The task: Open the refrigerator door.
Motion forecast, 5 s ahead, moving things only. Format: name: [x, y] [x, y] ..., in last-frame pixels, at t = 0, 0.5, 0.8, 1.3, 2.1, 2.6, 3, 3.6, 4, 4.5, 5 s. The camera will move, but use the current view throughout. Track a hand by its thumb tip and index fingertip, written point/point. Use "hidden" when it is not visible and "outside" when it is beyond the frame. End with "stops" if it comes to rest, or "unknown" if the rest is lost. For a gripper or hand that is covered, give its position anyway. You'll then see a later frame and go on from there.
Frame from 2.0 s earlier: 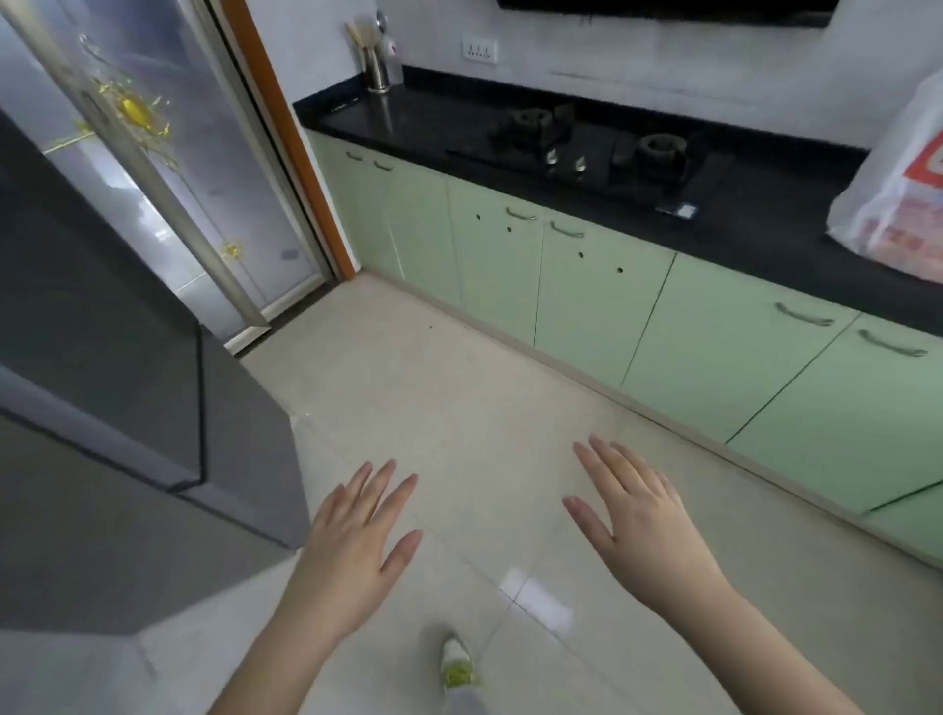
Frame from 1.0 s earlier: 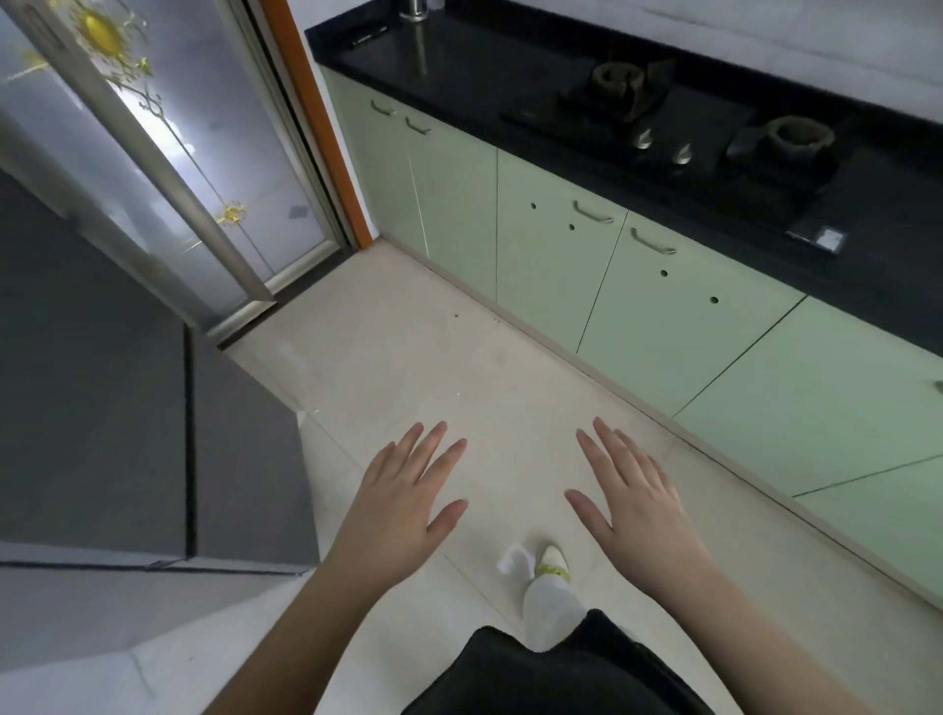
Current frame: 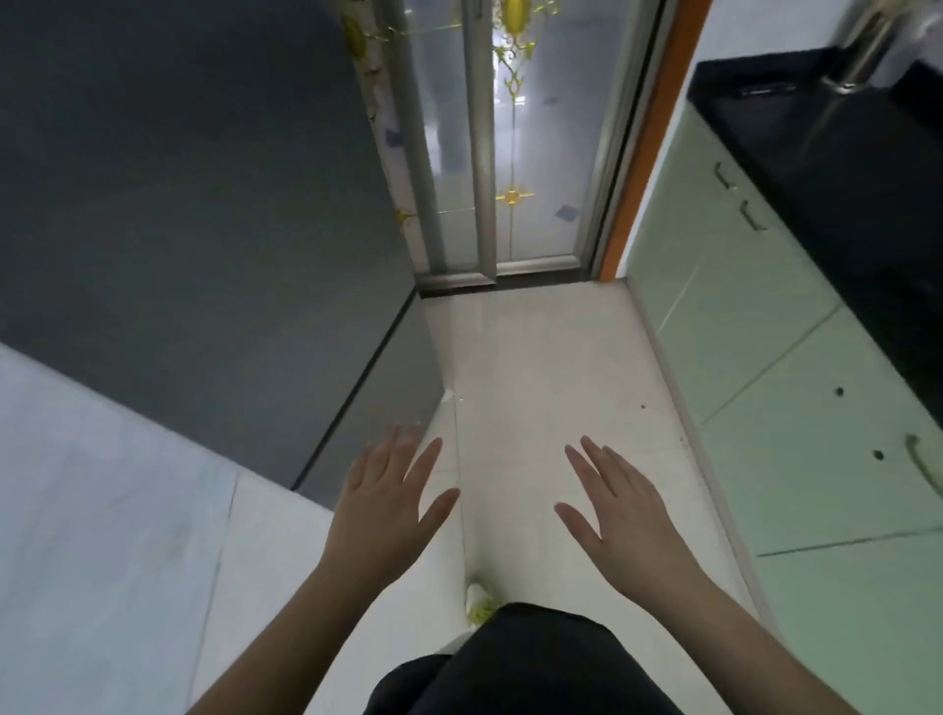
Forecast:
gray upper refrigerator door: [177, 206] [177, 206] [177, 206] [177, 206] [177, 206] [177, 206] outside outside outside outside [169, 8]
left hand: [453, 487]/[434, 433] [388, 403]/[358, 367] [370, 395]/[329, 380] [346, 420]/[291, 413] [124, 452]/outside outside outside outside outside outside [115, 289]/[56, 326]
right hand: [562, 501]/[571, 454] [466, 382]/[473, 355] [437, 343]/[424, 316] [402, 343]/[372, 320] [94, 344]/[2, 290] outside outside outside outside outside outside

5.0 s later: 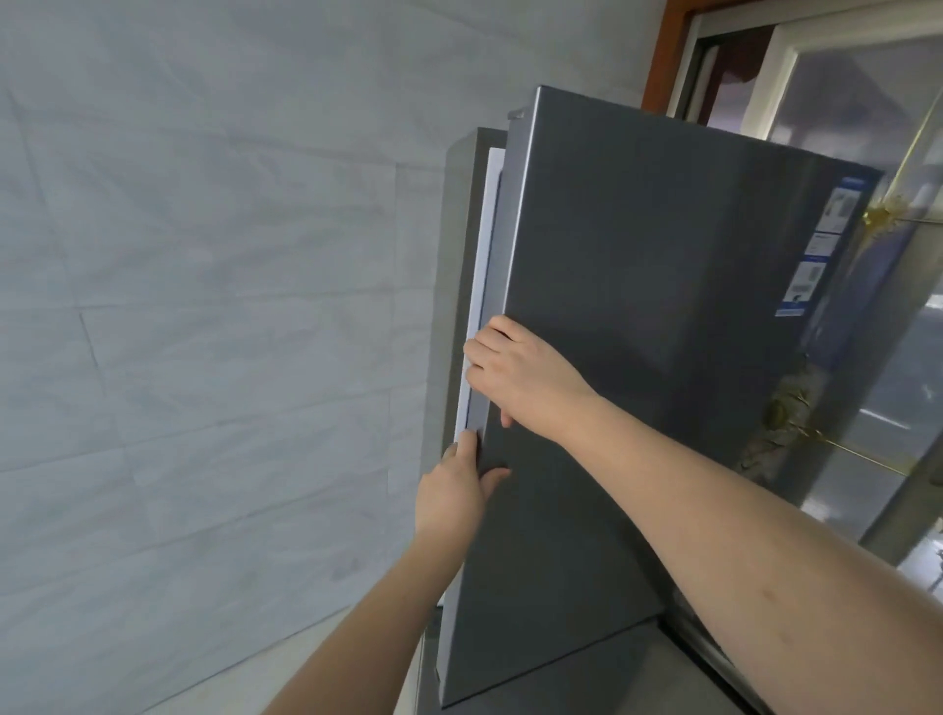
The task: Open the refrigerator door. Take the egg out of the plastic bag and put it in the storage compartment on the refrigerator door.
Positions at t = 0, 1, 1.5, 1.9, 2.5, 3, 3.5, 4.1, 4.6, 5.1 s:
gray upper refrigerator door: [648, 369] [757, 469] [880, 547] [911, 541] [925, 511] outside outside outside [923, 426] [923, 426]
left hand: [505, 461]/[473, 453] [700, 694]/[706, 627] [747, 694]/[748, 610] [847, 712]/[885, 658] [801, 614]/[824, 558] [873, 588]/[895, 528] [898, 549]/[913, 515] [896, 563]/[911, 516] outside unknown
right hand: [506, 417]/[493, 378] [807, 652]/[767, 569] outside outside [922, 696]/outside outside outside outside outside unknown

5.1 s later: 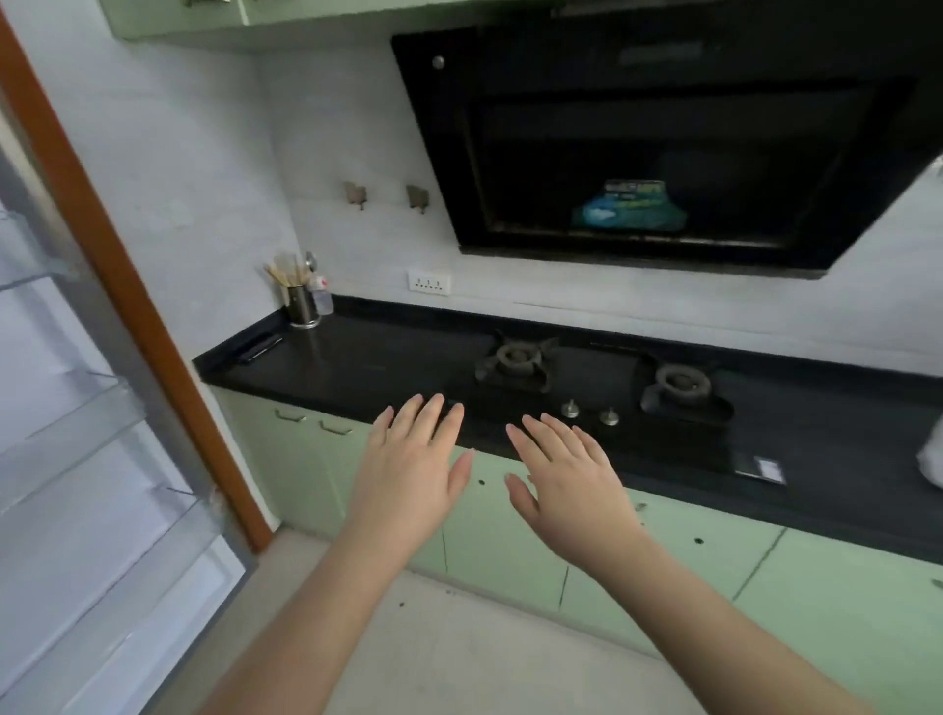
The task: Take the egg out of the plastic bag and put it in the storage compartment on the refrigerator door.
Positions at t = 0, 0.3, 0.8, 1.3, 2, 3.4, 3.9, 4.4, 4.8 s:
white plastic bag with red print: [933, 454] [933, 454] [933, 454] [933, 454] [933, 454] [933, 454] outside outside outside
left hand: [464, 450]/[448, 420] [718, 489]/[682, 453] outside outside outside outside outside outside outside
right hand: [511, 475]/[518, 435] [757, 520]/[755, 472] outside outside outside outside outside outside outside

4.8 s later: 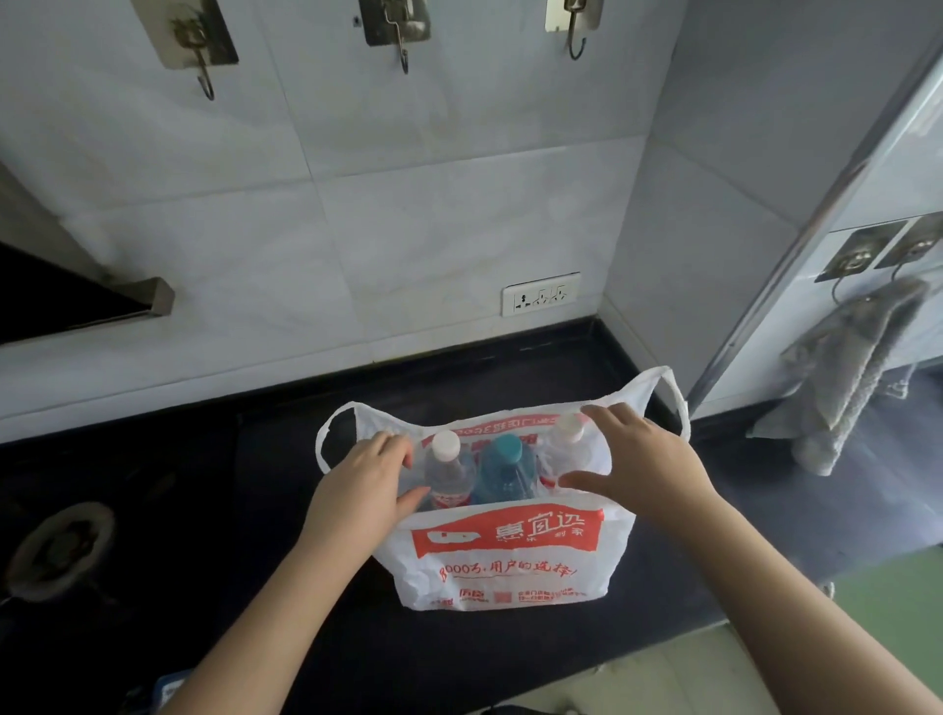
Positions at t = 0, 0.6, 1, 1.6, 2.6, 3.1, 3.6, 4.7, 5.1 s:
white plastic bag with red print: [504, 523] [509, 540] [507, 548] [510, 554] [510, 558] [506, 568] [510, 576] stops
left hand: [432, 482]/[416, 458] [445, 527]/[417, 439] [460, 540]/[447, 473] [446, 571]/[434, 510] [442, 533]/[436, 529] [440, 590]/[443, 571] [454, 611]/[464, 568] [437, 570]/[435, 564] [441, 596]/[444, 558]
right hand: [554, 473]/[575, 401] [567, 497]/[581, 427] [562, 523]/[565, 465] [569, 527]/[566, 511] [563, 575]/[569, 558] [559, 592]/[567, 603] [543, 605]/[536, 592] [590, 531]/[590, 514] [601, 529]/[592, 528]

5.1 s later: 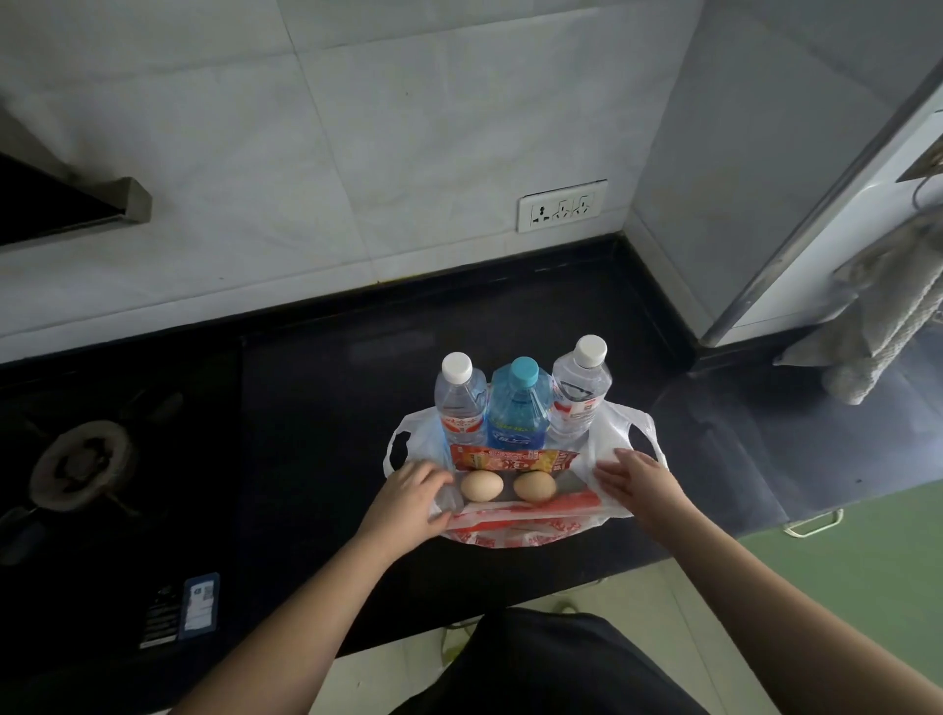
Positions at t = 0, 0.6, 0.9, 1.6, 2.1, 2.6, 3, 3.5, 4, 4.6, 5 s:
brown egg: [482, 485] [490, 485] [490, 485] [429, 492] [367, 498] [370, 571] [349, 703] outside hidden hidden hidden
brown egg: [535, 486] [526, 483] [528, 485] [495, 490] [461, 495] [467, 523] [454, 616] outside outside hidden hidden
left hand: [452, 514]/[454, 479] [484, 501]/[493, 481] [481, 515]/[490, 489] [479, 510]/[495, 474] [363, 489]/[378, 469] [347, 563]/[376, 534] [319, 707]/[351, 654] outside unknown
right hand: [614, 455]/[605, 454] [531, 523]/[519, 490] [533, 534]/[522, 490] [524, 523]/[520, 479] [449, 499]/[455, 474] [474, 517]/[448, 498] [458, 604]/[420, 594] outside unknown

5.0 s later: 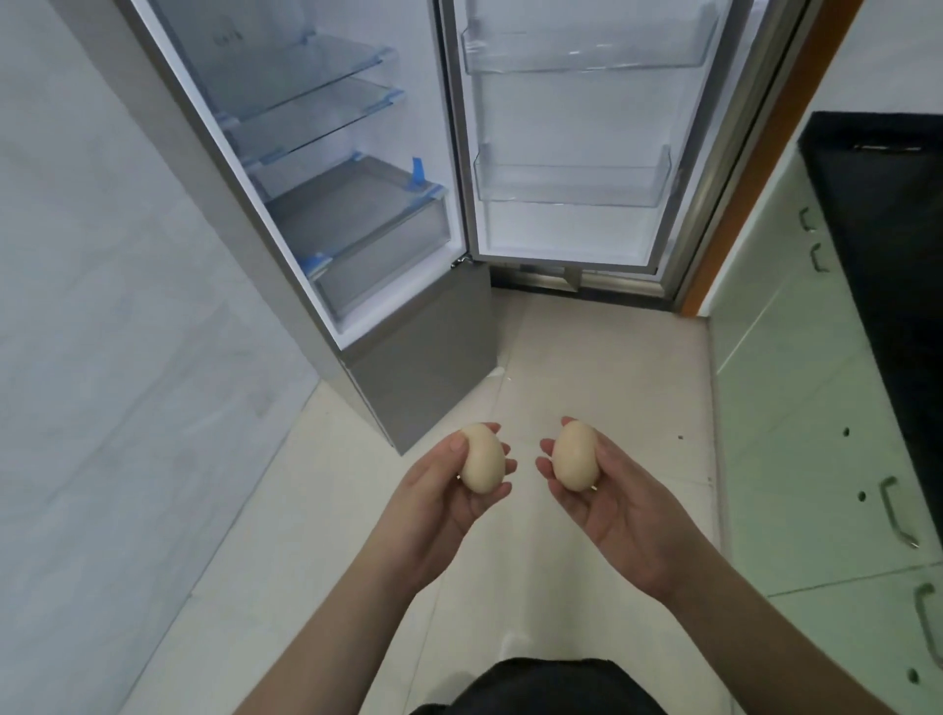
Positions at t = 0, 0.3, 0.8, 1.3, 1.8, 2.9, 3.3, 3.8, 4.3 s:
brown egg: [480, 458] [446, 383] [402, 250] [497, 159] [522, 82] outside [554, 28] stops
brown egg: [575, 456] [515, 369] [468, 256] [560, 169] [594, 82] outside [587, 41] [586, 50] [582, 35]
left hand: [464, 436]/[498, 432] [431, 367]/[461, 367] [393, 237]/[418, 241] [491, 150]/[510, 154] [516, 73]/[533, 75] [560, 9]/outside [559, 48]/[566, 27] [558, 59]/[569, 41] [560, 5]/[562, 8]
right hand: [593, 440]/[559, 421] [528, 352]/[502, 343] [475, 243]/[459, 240] [571, 157]/[553, 156] [604, 64]/[588, 72] outside [579, 52]/[574, 31] [579, 61]/[570, 44] [579, 20]/[581, 18]

